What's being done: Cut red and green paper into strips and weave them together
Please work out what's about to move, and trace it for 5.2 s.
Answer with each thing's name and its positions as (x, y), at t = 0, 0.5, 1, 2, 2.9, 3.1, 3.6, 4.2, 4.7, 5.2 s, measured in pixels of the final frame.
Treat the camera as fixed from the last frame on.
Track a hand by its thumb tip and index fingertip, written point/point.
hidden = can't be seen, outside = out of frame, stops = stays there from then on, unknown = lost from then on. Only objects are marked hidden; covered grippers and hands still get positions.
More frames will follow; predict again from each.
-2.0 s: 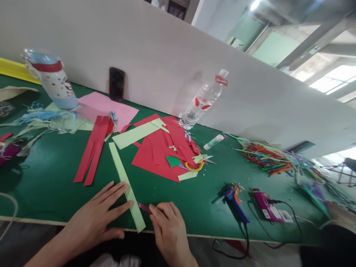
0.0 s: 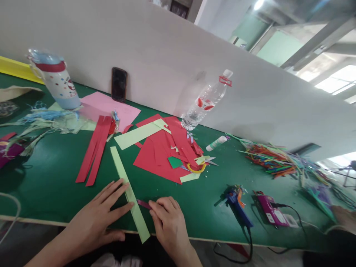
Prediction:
light green folded paper strip: (129, 193) (129, 194) (129, 194) (132, 201) (132, 201) (132, 201) (132, 202) (134, 207) stops
purple craft knife: (145, 205) (144, 203) (144, 200) (144, 204) (144, 201) (142, 199) (142, 197) (143, 201) (142, 199) (143, 197)
right hand: (155, 209)/(148, 204) (154, 207)/(148, 201) (154, 204)/(148, 198) (155, 207)/(148, 202) (154, 205)/(148, 200) (152, 204)/(146, 198) (151, 199)/(145, 194) (152, 204)/(147, 199) (152, 203)/(147, 198) (153, 201)/(147, 196)

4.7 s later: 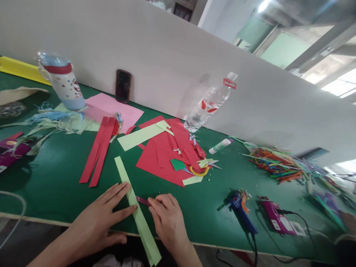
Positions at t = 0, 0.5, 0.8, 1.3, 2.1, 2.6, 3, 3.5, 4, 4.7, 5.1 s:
light green folded paper strip: (136, 208) (136, 208) (136, 208) (139, 215) (139, 215) (139, 214) (139, 214) (138, 214) stops
purple craft knife: (144, 202) (145, 200) (143, 198) (145, 205) (144, 203) (143, 200) (142, 198) (142, 196) (141, 201) (140, 197) (139, 195)
left hand: (122, 230)/(136, 206) (122, 231)/(136, 207) (122, 233)/(137, 208) (122, 234)/(138, 206) (121, 239)/(137, 207) (121, 239)/(137, 207) (120, 238)/(136, 207) (121, 228)/(134, 196) (116, 241)/(133, 202) (112, 247)/(133, 204) (113, 245)/(131, 204)
right hand: (154, 205)/(149, 200) (155, 203)/(149, 198) (153, 201)/(147, 197) (156, 207)/(149, 203) (154, 205)/(148, 201) (152, 203)/(147, 200) (151, 200)/(146, 197) (151, 200)/(146, 196) (151, 204)/(145, 200) (150, 200)/(145, 197) (147, 198)/(142, 194)

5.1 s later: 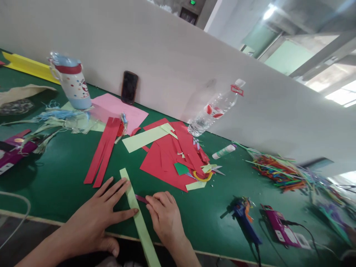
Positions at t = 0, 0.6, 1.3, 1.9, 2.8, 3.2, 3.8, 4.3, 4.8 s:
purple craft knife: (143, 200) (144, 198) (142, 196) (143, 200) (143, 197) (143, 196) (140, 193) (140, 190) (139, 188)
left hand: (115, 250)/(135, 208) (116, 251)/(136, 206) (115, 252)/(135, 206) (121, 239)/(135, 203) (118, 246)/(135, 205) (117, 246)/(135, 205) stops
right hand: (151, 202)/(146, 198) (153, 201)/(147, 197) (150, 200)/(145, 195) (154, 204)/(148, 201) (153, 201)/(147, 198) (151, 199)/(146, 194) (149, 196)/(144, 191) (149, 192)/(144, 188) (147, 191)/(143, 187)

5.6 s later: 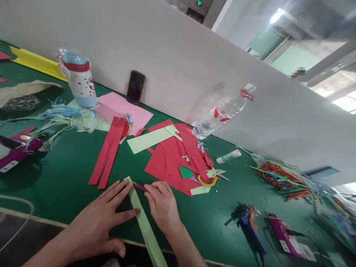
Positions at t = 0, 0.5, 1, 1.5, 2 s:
purple craft knife: (141, 188) (142, 187) (141, 185) (143, 181) (163, 176)
left hand: (120, 256)/(140, 210) (122, 252)/(140, 208) (124, 245)/(141, 204) (123, 246)/(141, 205) (127, 227)/(142, 202)
right hand: (150, 191)/(145, 186) (150, 190)/(145, 185) (148, 188)/(143, 183) (151, 185)/(147, 179) (157, 196)/(158, 186)

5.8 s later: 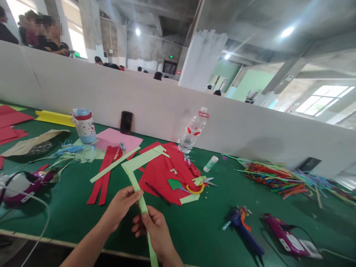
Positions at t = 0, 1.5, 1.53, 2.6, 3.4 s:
light green folded paper strip: (142, 208) (153, 225) (153, 225) (155, 224) (157, 223)
left hand: (144, 190)/(140, 198) (163, 207)/(157, 219) (163, 208)/(157, 219) (162, 217)/(152, 220) (156, 233)/(148, 241)
right hand: (143, 210)/(137, 212) (163, 188)/(160, 192) (163, 188)/(160, 193) (161, 200)/(165, 209) (173, 193)/(173, 202)

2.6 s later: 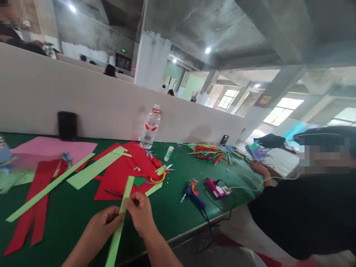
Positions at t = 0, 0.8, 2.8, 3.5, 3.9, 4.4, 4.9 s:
light green folded paper strip: (119, 225) (120, 223) (114, 218) (67, 218) (63, 217) stops
purple craft knife: (113, 193) (113, 193) (113, 193) (117, 194) (127, 221) (123, 235) (120, 237)
left hand: (125, 215)/(115, 223) (120, 233)/(113, 245) unknown
right hand: (122, 199)/(128, 206) (134, 187)/(136, 196) (128, 167)/(125, 171) (128, 200)/(122, 193) (138, 223)/(129, 218) (135, 233)/(126, 230) (135, 232)/(123, 235)

